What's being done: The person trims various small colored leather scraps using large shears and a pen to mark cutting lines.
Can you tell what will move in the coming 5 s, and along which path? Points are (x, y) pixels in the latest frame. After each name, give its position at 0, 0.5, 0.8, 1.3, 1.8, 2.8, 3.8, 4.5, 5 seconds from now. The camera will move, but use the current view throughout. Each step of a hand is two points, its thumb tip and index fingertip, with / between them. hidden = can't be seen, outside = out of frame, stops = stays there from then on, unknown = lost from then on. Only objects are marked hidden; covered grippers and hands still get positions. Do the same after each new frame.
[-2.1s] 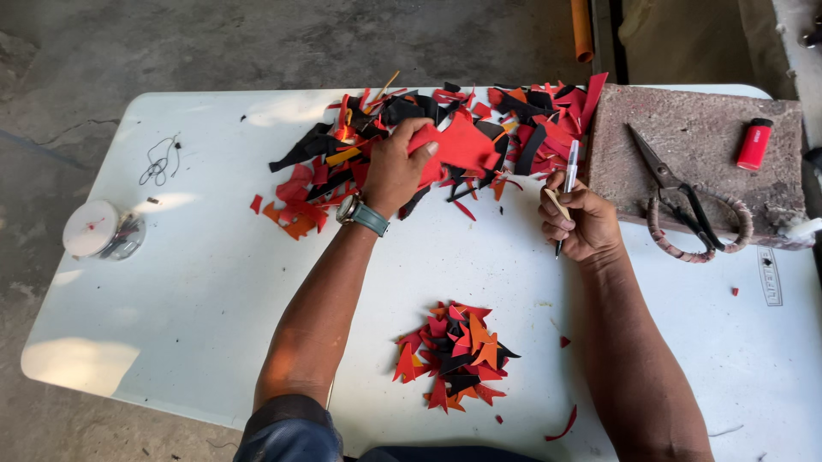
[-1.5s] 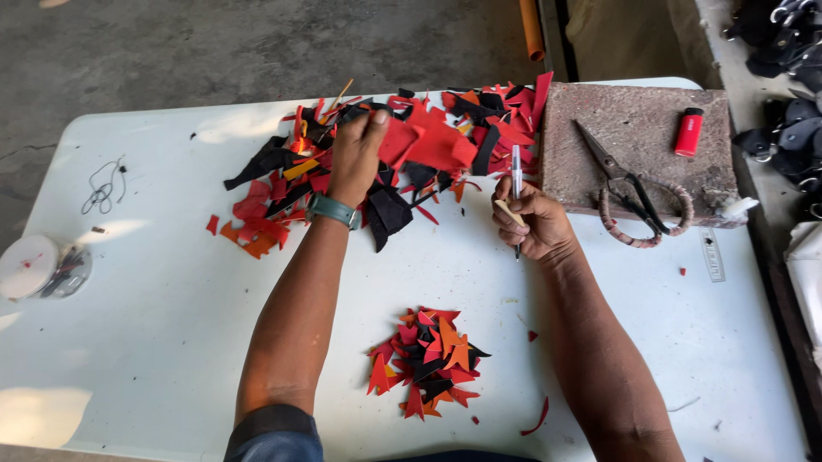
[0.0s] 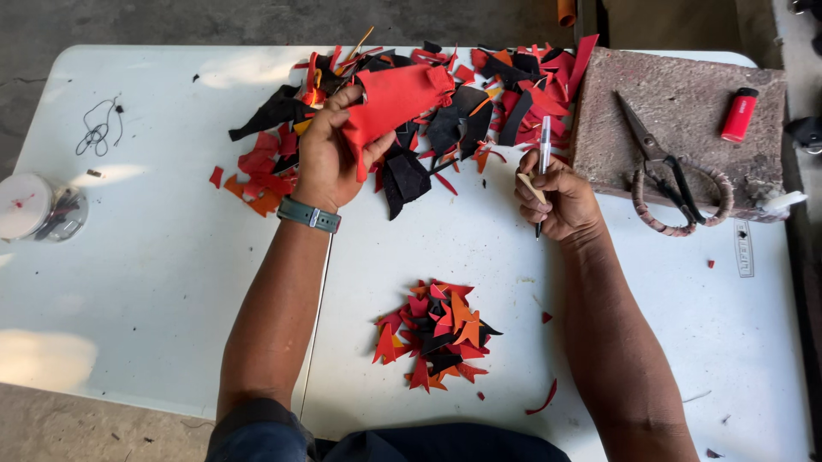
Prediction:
clear pen with black tip: (542, 171) (544, 167) (544, 171) (550, 173) (550, 173) (568, 168) (565, 175) (553, 172) (553, 167)
small tan template piece: (530, 187) (533, 182) (533, 186) (536, 183) (537, 184) (567, 186) (560, 192) (548, 190) (549, 187)
large red leather piece: (392, 103) (312, 134) (289, 151) (292, 136) (257, 128) (191, 187) stops
large heap of red, black and yellow leather scraps: (411, 126) (411, 126) (411, 126) (411, 126) (411, 126) (411, 126) (321, 134) (283, 156) (275, 143)
left hand: (340, 110)/(359, 88) (272, 154)/(294, 118) (280, 144)/(282, 120) (262, 140)/(249, 123) (224, 120)/(216, 101) (555, 81)/(549, 28) (431, 124)/(431, 111) (510, 90)/(507, 36) (366, 69)/(360, 50)
right hand: (540, 183)/(529, 169) (542, 179)/(525, 164) (541, 179)/(526, 163) (545, 179)/(530, 165) (548, 181)/(533, 166) (579, 179)/(560, 163) (572, 185)/(553, 170) (553, 182)/(540, 171) (555, 178)/(542, 167)

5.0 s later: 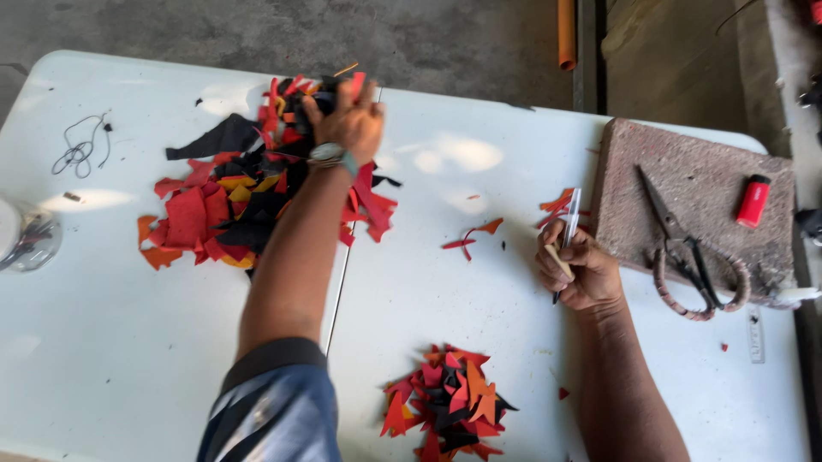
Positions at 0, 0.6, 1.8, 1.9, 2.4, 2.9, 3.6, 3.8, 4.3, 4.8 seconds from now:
small tan template piece: (559, 261) (561, 246) (561, 243) (563, 241) (558, 243) (548, 236) (556, 241) (556, 238) (557, 234) (557, 228)
large heap of red, black and yellow leather scraps: (267, 177) (236, 198) (225, 224) stops
small bunch of red and black leather strips: hidden (341, 182) (451, 199) (477, 216) (477, 216) (477, 216) (452, 194) (438, 198) (423, 215) (359, 215)
left hand: (373, 107)/(366, 84) (375, 258)/(361, 206) (421, 182)/(411, 146) (411, 194)/(398, 157) (431, 221)/(426, 197) (402, 217)/(402, 211) (499, 215)/(503, 200) (421, 187)/(423, 167) (478, 280)/(474, 211) (424, 235)/(414, 205)
right hand: (566, 253)/(553, 240) (571, 241)/(558, 226) (571, 238)/(560, 225) (573, 238)/(562, 224) (568, 240)/(557, 224) (557, 230)/(556, 221) (568, 236)/(569, 228) (566, 236)/(569, 229) (568, 232)/(569, 222) (568, 224)/(568, 215)

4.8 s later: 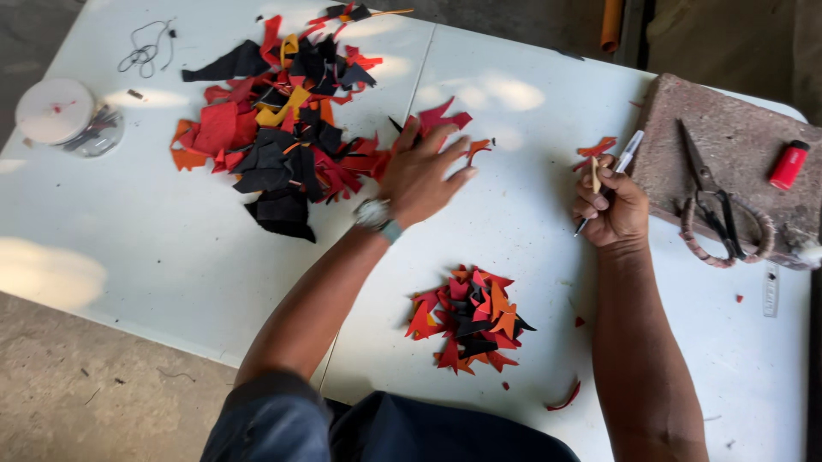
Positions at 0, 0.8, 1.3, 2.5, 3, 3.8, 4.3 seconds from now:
clear pen with black tip: (610, 181) (606, 184) (600, 191) (575, 188) (582, 192) (623, 187) (585, 186)
small tan template piece: (595, 176) (588, 180) (567, 197) hidden hidden (584, 180) (539, 213)
large red leather piece: (220, 127) (325, 88) (447, 138) (533, 137) (546, 137) (530, 179) (534, 173)
small bunch of red and black leather strips: (417, 135) (449, 159) stops
left hand: (467, 173)/(461, 143) (327, 90)/(300, 69) (438, 107)/(414, 126) (512, 135)/(526, 91) (528, 151)/(543, 97) (524, 221)/(539, 175) (520, 231)/(530, 193)
right hand: (606, 173)/(607, 164) (598, 175)/(600, 173) (572, 184)/(569, 184) (543, 182)/(536, 188) (550, 183)/(546, 186) (593, 172)/(588, 171) (550, 211)/(557, 204)

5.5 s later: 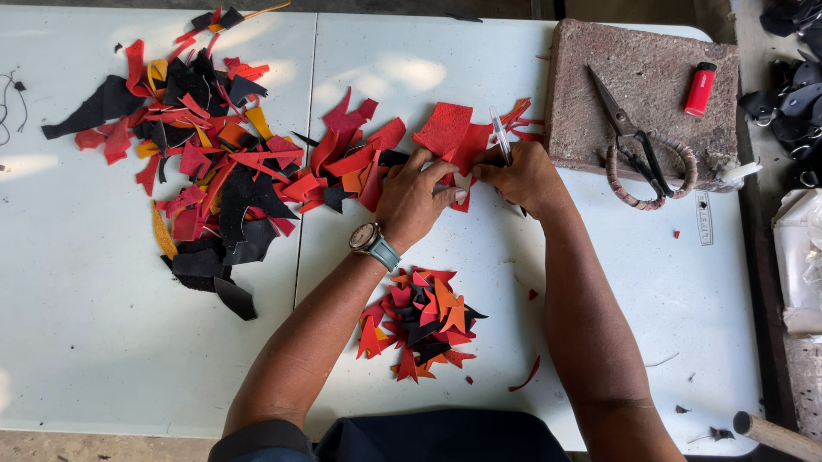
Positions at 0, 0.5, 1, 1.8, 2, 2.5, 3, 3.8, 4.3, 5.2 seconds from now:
clear pen with black tip: (507, 157) (538, 149) (495, 142) (429, 165) (431, 167) (435, 154) (448, 145) (486, 141) (496, 143) (513, 159)
left hand: (463, 195)/(454, 172) (453, 194)/(458, 194) (473, 201)/(481, 186) (486, 195)/(489, 181) (489, 198)/(493, 182) (476, 207)/(498, 194) (493, 215)/(482, 199) (468, 215)/(462, 207) (454, 203)/(452, 206) (450, 191)/(457, 192)
right hand: (475, 174)/(476, 168) (507, 136)/(491, 146) (473, 157)/(477, 151) (453, 192)/(464, 183) (455, 195)/(466, 182) (455, 180)/(469, 170) (461, 174)/(466, 167) (464, 163)/(472, 158) (474, 162)/(483, 161) (482, 178)/(483, 170)

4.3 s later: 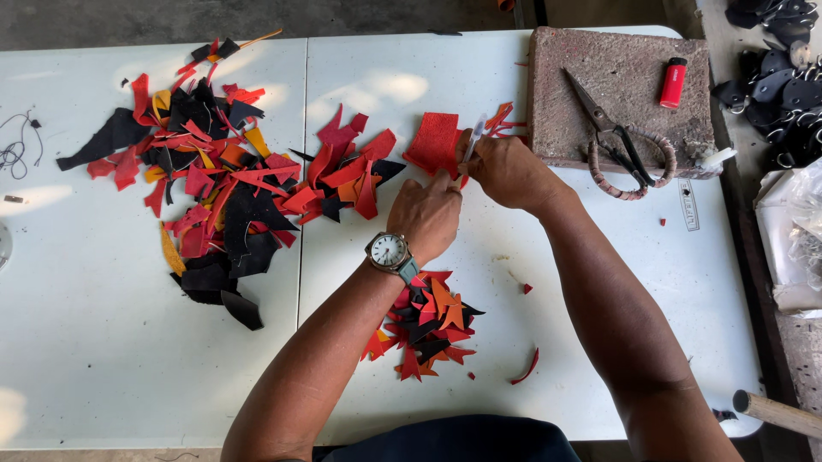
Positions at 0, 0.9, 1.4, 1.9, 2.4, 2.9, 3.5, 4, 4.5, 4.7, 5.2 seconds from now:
clear pen with black tip: (471, 145) (485, 158) (482, 171) (480, 175) (478, 173) (509, 176) (511, 200) stops
small tan template piece: hidden hidden hidden hidden hidden (452, 182) (407, 194) hidden hidden hidden hidden
large red leather piece: (437, 144) (437, 144) (437, 144) (437, 144) (437, 144) (437, 144) (431, 166) (430, 162) (482, 117) (484, 124) (472, 129)
left hand: (446, 207)/(445, 210) (443, 195)/(449, 196) (444, 194)/(447, 194) (445, 191)/(445, 192) (447, 192)/(446, 190) (446, 184)/(444, 174) (400, 188)/(396, 193) (423, 196)/(393, 215) (453, 150)/(441, 137) (435, 137)/(437, 138) (429, 135)/(431, 125)
right hand: (464, 166)/(472, 165) (472, 181)/(472, 173) (465, 193)/(465, 182) (461, 198)/(463, 190) (463, 198)/(464, 188) (491, 207)/(505, 187) (496, 205)/(524, 175) (449, 180)/(467, 161) (494, 148)/(491, 141) (517, 167)/(526, 160) (630, 175)/(653, 143)

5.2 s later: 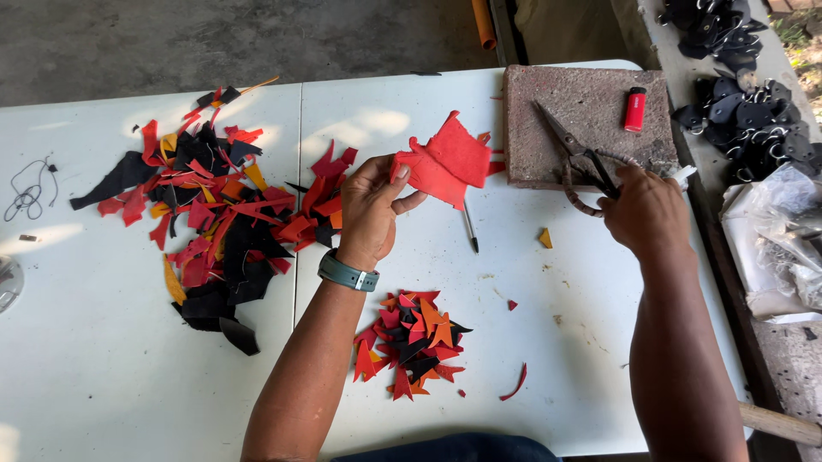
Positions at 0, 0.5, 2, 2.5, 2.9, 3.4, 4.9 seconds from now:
large shears with wrapped handles: (577, 149) (555, 210) (462, 214) (505, 197) (537, 198) (462, 231) (464, 215)
large red leather piece: (444, 162) (432, 143) (466, 143) (407, 166) stops
small red leather cutout: hidden hidden (440, 163) (446, 223) (474, 206) (440, 154) (451, 178)
left hand: (407, 168)/(409, 160) (400, 157)/(392, 151) (441, 174)/(431, 174) (437, 221)/(425, 208) (468, 215)/(469, 205) (435, 174)/(437, 143) (450, 193)/(452, 160)
right hand: (599, 201)/(618, 172) (533, 246)/(549, 230) (450, 236)/(452, 248) (461, 223)/(470, 228) (479, 219)/(491, 228) (436, 255)/(442, 256) (448, 244)/(449, 247)

